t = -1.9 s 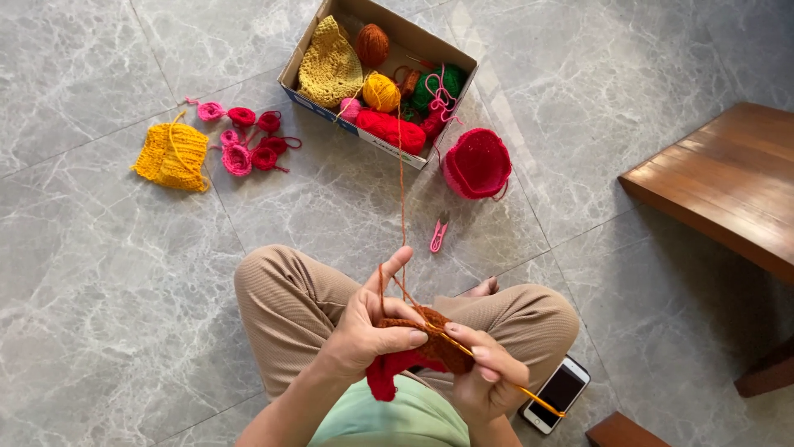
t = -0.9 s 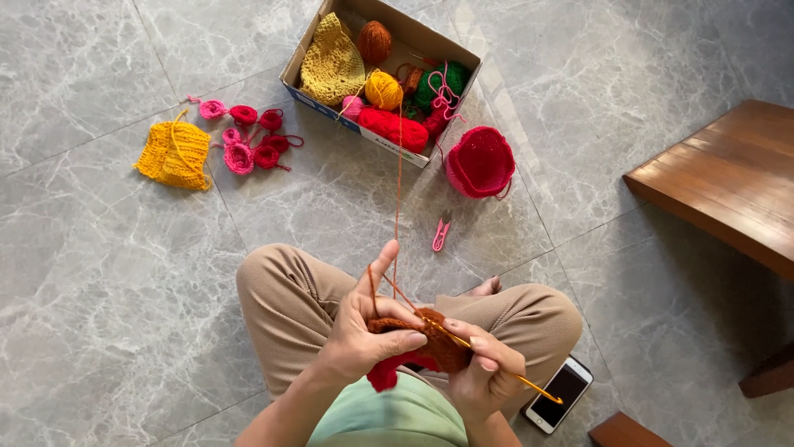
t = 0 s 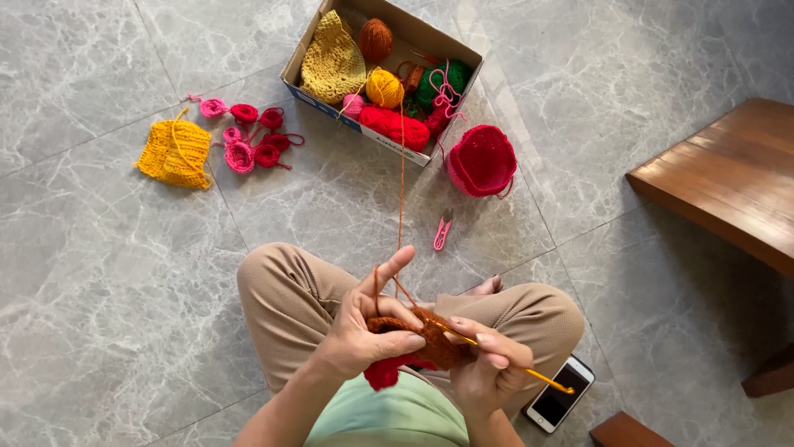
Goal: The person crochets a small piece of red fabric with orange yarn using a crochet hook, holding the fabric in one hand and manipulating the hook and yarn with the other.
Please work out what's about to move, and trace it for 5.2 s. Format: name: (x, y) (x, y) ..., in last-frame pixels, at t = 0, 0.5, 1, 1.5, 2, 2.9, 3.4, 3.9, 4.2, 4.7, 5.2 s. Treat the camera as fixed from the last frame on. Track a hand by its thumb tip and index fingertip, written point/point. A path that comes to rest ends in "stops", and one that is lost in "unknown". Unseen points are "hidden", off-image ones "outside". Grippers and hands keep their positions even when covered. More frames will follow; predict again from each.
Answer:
gold crochet hook: (499, 356) (502, 349) (472, 337) (473, 332) (487, 327) (488, 363) (465, 367) (497, 365) (454, 355) (500, 368) (467, 363)
red and orange crochet piece: (416, 346) (406, 358) (418, 349) (414, 353) (415, 347) (421, 333) (403, 358) (421, 355) (412, 328) (414, 360) (406, 354)
left hand: (415, 344)/(425, 306) (414, 357)/(420, 262) (434, 345)/(425, 270) (415, 341)/(410, 271) (407, 343)/(403, 276) (410, 337)/(406, 284) (417, 354)/(416, 265) (428, 351)/(418, 271) (432, 346)/(417, 278) (414, 339)/(409, 268) (420, 357)/(426, 293)
right hand: (496, 364)/(489, 344) (506, 355)/(491, 345) (471, 342)/(457, 330) (477, 338)/(463, 325) (494, 334)/(476, 324) (467, 354)/(466, 342) (455, 372)/(455, 357) (495, 379)/(485, 356) (443, 345)/(444, 338) (497, 375)/(488, 358) (457, 368)/(458, 354)

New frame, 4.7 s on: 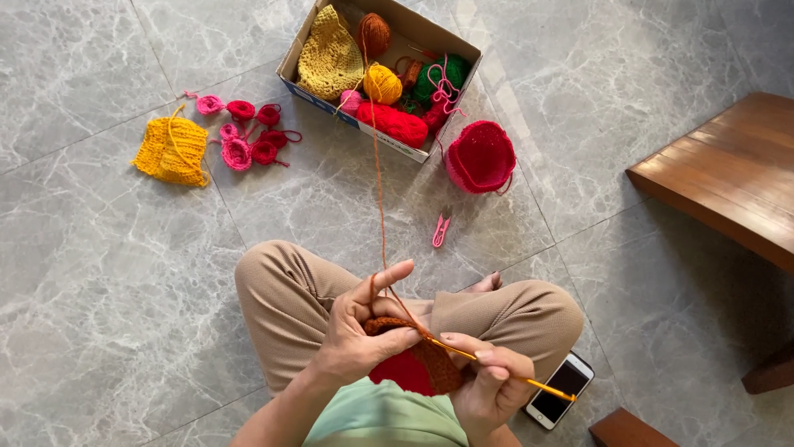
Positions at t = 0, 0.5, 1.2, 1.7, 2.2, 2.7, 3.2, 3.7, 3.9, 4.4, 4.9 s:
gold crochet hook: (501, 369) (468, 364) (463, 348) (487, 330) (501, 352) (467, 362) (499, 374) (453, 362) (484, 373) (470, 361) (500, 370)
red and orange crochet piece: (414, 360) (406, 354) (411, 350) (419, 360) (418, 350) (408, 368) (422, 355) (414, 336) (409, 349) (414, 344) (407, 364)
left hand: (414, 339)/(410, 267) (421, 357)/(427, 293) (433, 350)/(426, 276) (420, 342)/(421, 277) (414, 335)/(411, 280) (418, 352)/(422, 274) (427, 354)/(415, 270) (432, 357)/(417, 274) (417, 344)/(411, 269) (438, 359)/(424, 287) (413, 350)/(420, 278)
right hand: (498, 376)/(489, 358) (458, 368)/(459, 355) (449, 343)/(446, 331) (503, 335)/(483, 327) (499, 356)/(488, 342) (457, 360)/(456, 354) (497, 384)/(488, 363) (439, 358)/(445, 354) (480, 383)/(476, 361) (451, 351)/(452, 340) (501, 379)/(491, 361)

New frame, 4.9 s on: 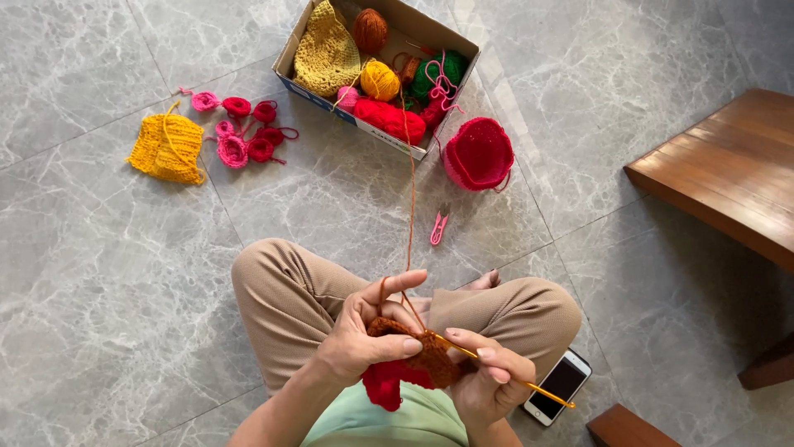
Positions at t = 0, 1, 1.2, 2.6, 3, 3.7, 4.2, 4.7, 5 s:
gold crochet hook: (500, 369) (471, 357) (483, 340) (502, 378) (468, 366) (500, 374) (475, 367) (509, 364) (477, 351)
red and orange crochet piece: (407, 363) (427, 331) (422, 354) (417, 353) (414, 346) (415, 361) (411, 350) (413, 362) (421, 354)
left hand: (412, 349)/(420, 277) (424, 343)/(426, 282) (423, 345)/(426, 282) (413, 339)/(417, 280) (431, 350)/(419, 281) (412, 340)/(420, 299) (426, 363)/(426, 273) (408, 348)/(424, 289) (440, 360)/(437, 287)
right hand: (501, 378)/(491, 360) (457, 342)/(460, 335) (490, 350)/(477, 337) (497, 388)/(493, 368) (457, 368)/(456, 354) (499, 383)/(490, 365) (469, 374)/(464, 358) (518, 371)/(501, 358) (465, 352)/(461, 338)

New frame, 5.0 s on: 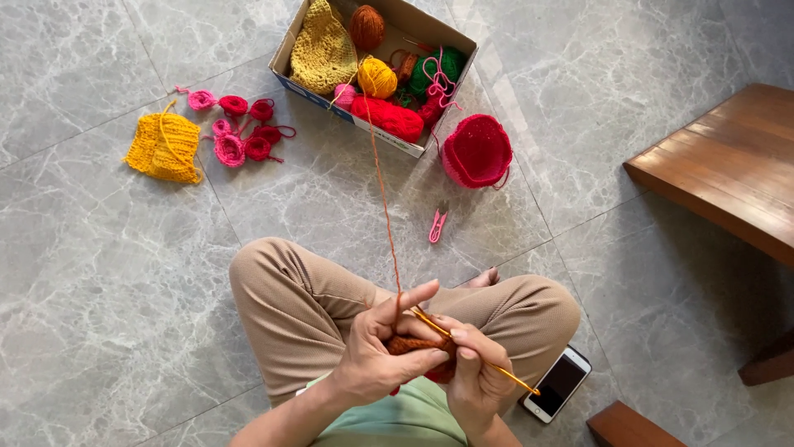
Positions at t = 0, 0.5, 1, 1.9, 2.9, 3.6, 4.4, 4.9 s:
gold crochet hook: (475, 351) (489, 340) (500, 356) (509, 378) (506, 371) (506, 365) (471, 329) (370, 254)
red and orange crochet piece: (419, 355) (419, 359) (425, 348) (427, 357) (418, 361) (409, 357) (414, 354) (351, 300)
left hand: (438, 360)/(435, 287) (416, 349)/(422, 281) (414, 344)/(412, 282) (415, 343)/(413, 282) (413, 342)/(415, 282) (408, 359)/(419, 275) (420, 328)/(431, 323) (335, 281)/(335, 271)
right hand: (463, 352)/(460, 338) (504, 345)/(486, 336) (493, 357)/(486, 344) (512, 387)/(500, 367) (509, 381)/(495, 362) (507, 373)/(496, 359) (440, 342)/(447, 321) (569, 417)/(586, 410)

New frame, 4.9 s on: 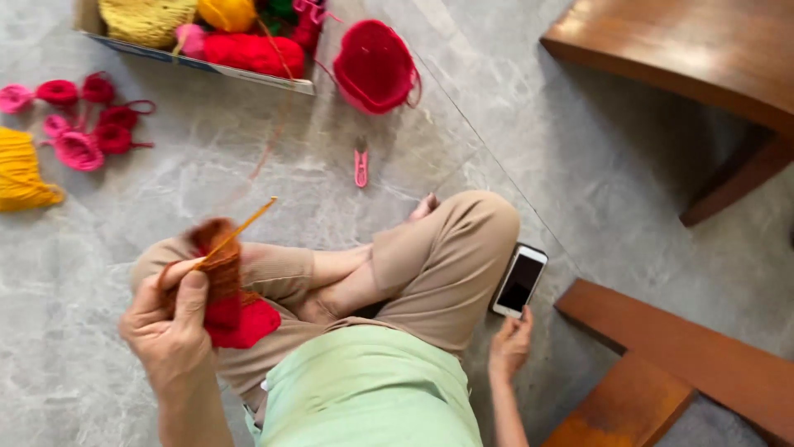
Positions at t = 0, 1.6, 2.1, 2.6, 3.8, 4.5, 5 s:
gold crochet hook: (236, 233) (246, 251) (256, 252) (294, 255) (382, 298) (381, 310) (388, 312)
red and orange crochet piece: (228, 293) (208, 313) (205, 315) (237, 315) (309, 364) (298, 348) (304, 354)
left hand: (199, 278)/(194, 267) (188, 297)/(184, 280) (201, 294)/(202, 282) (236, 292)/(244, 278) (313, 348)/(288, 254) (290, 340)/(249, 274) (294, 342)/(268, 274)

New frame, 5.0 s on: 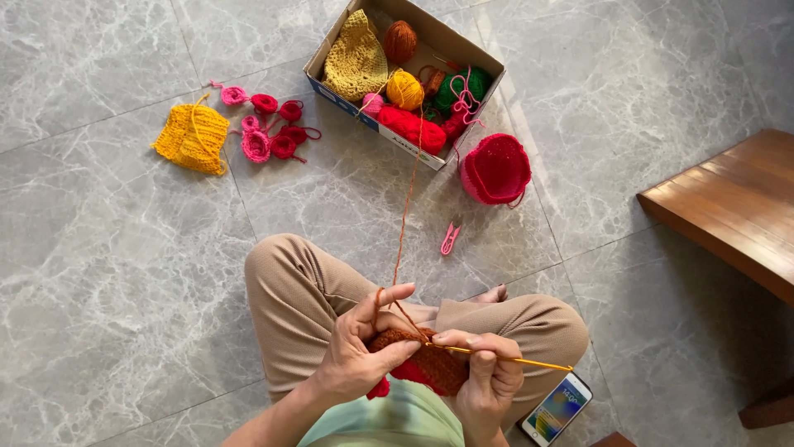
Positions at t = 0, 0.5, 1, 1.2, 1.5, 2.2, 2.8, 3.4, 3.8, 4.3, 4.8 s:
gold crochet hook: (499, 356) (494, 368) (463, 372) (493, 380) (478, 368) (495, 362) (496, 352) (491, 360) (478, 332) (481, 338) (483, 336)
red and orange crochet piece: (417, 363) (417, 354) (405, 385) (416, 361) (417, 362) (418, 362) (419, 365) (422, 344) (421, 359) (417, 368) (419, 378)
left hand: (411, 350)/(411, 288) (412, 347)/(411, 296) (419, 354)/(422, 284) (417, 345)/(412, 274) (425, 356)/(417, 288) (415, 348)/(409, 272) (416, 353)/(412, 278) (420, 337)/(404, 268) (424, 344)/(391, 253) (401, 329)/(370, 248) (379, 297)/(424, 299)
right hand: (486, 355)/(476, 344) (466, 360)/(463, 346) (450, 362)/(451, 357) (477, 376)/(474, 360) (465, 366)/(463, 354) (490, 365)/(477, 354) (492, 355)/(478, 345) (466, 343)/(466, 337) (479, 337)/(467, 324) (484, 340)/(469, 331) (489, 337)/(474, 330)

